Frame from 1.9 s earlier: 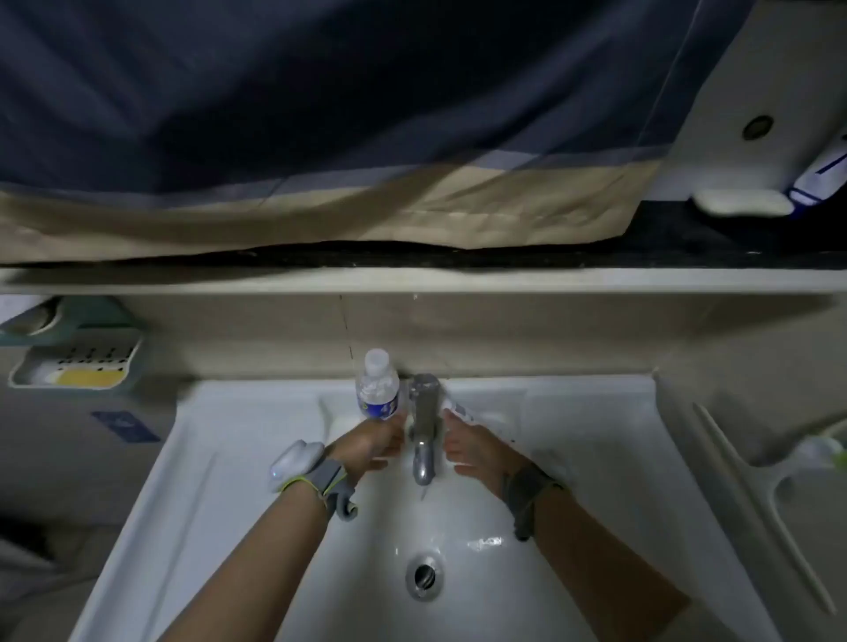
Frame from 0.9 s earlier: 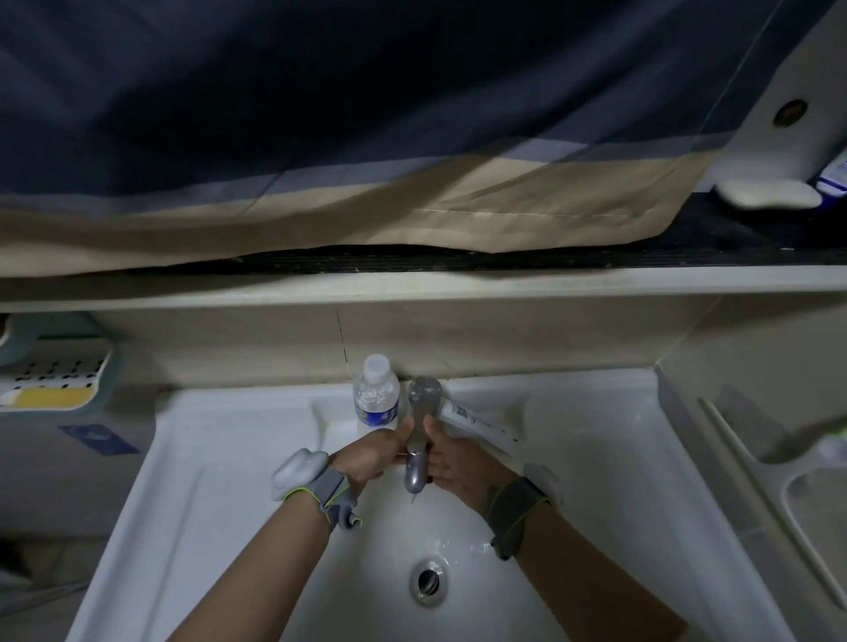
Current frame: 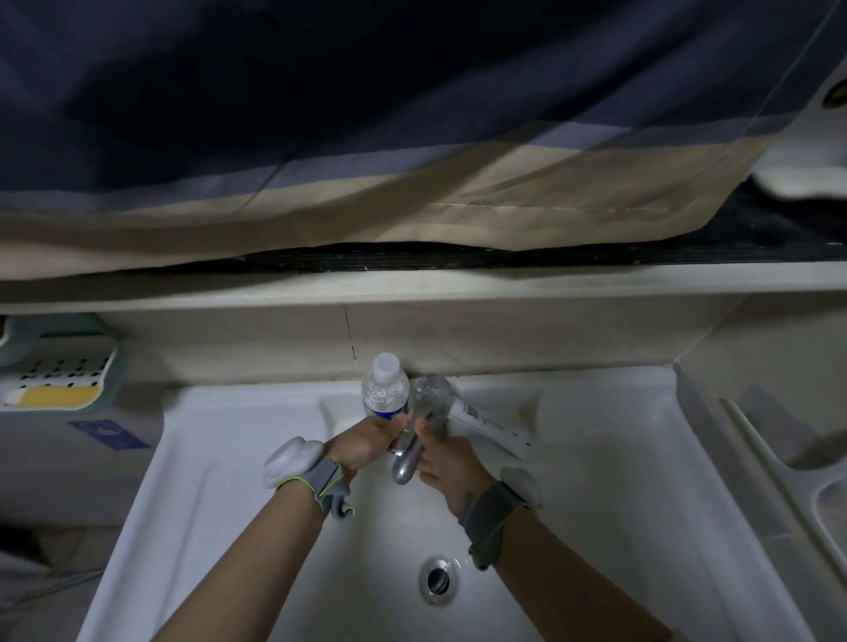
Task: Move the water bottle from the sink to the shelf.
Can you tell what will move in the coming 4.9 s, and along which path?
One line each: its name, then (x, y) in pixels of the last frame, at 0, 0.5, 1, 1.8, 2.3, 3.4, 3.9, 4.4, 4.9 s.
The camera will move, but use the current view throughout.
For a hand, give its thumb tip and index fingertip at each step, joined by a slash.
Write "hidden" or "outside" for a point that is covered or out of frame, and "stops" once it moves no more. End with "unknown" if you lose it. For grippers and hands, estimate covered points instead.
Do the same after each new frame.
clear water bottle with blue label: (386, 404) (386, 404) (386, 404) (383, 410) (354, 416) outside hidden hidden outside
left hand: (405, 411)/(404, 441) (408, 419)/(416, 453) (371, 436)/(382, 443) (342, 374)/(383, 386) (289, 392)/(336, 385) unknown
right hand: (414, 420)/(412, 436) (415, 424)/(410, 441) (467, 399)/(450, 395) (406, 366)/(388, 386) (397, 378)/(363, 389) unknown

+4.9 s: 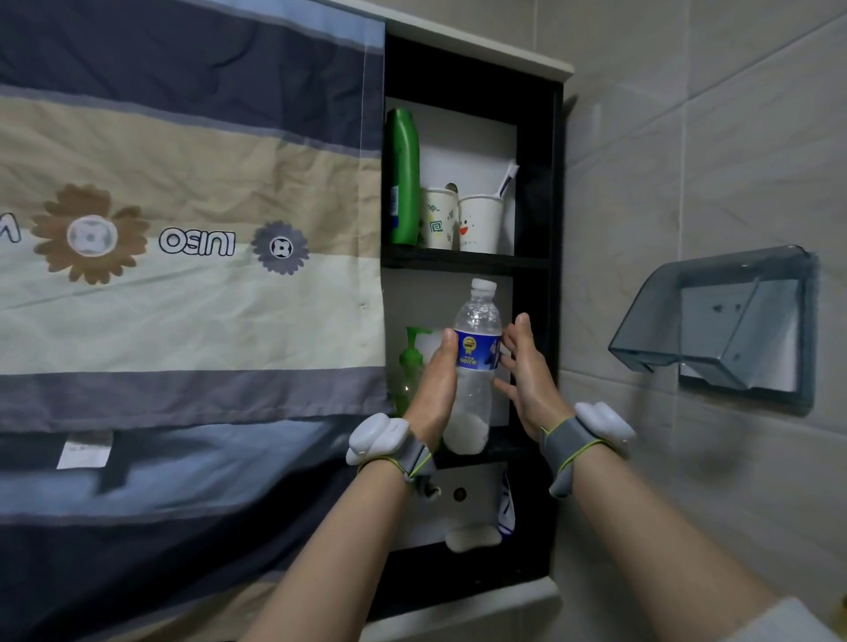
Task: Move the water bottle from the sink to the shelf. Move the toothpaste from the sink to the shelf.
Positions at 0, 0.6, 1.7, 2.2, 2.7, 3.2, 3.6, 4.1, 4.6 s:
left hand: (452, 332)/(483, 333) (472, 357)/(461, 348) (467, 371)/(486, 382) (437, 397)/(454, 412) (317, 622)/(357, 622) outside outside outside outside
right hand: (518, 314)/(494, 323) (513, 344)/(485, 367) (503, 367)/(479, 395) (500, 397)/(484, 429) (437, 591)/(394, 613) outside outside outside outside

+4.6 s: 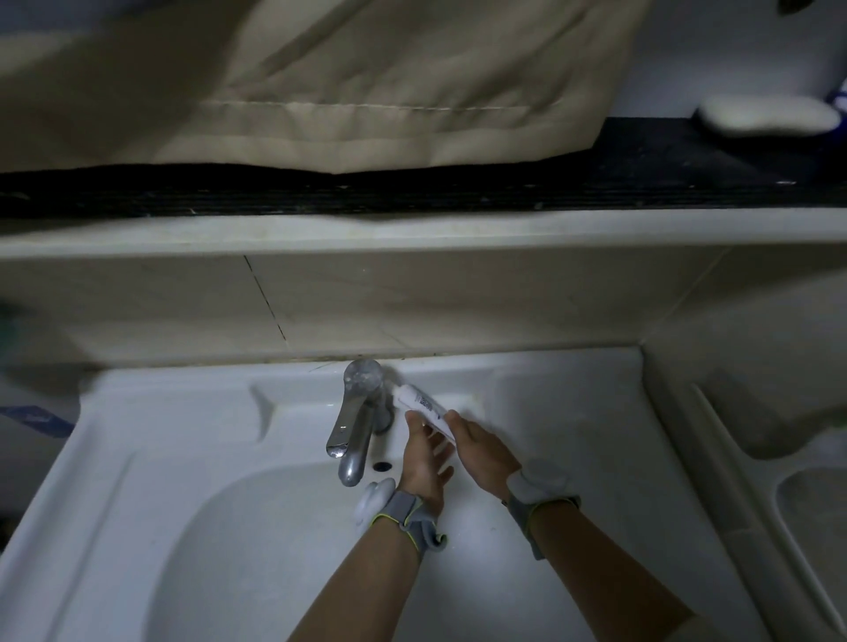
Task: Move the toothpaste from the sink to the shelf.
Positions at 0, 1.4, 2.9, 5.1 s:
white toothpaste tube: (431, 414) (597, 575) hidden hidden
left hand: (412, 407)/(448, 419) (514, 520)/(658, 627) unknown
right hand: (452, 408)/(443, 422) outside/(555, 523) unknown

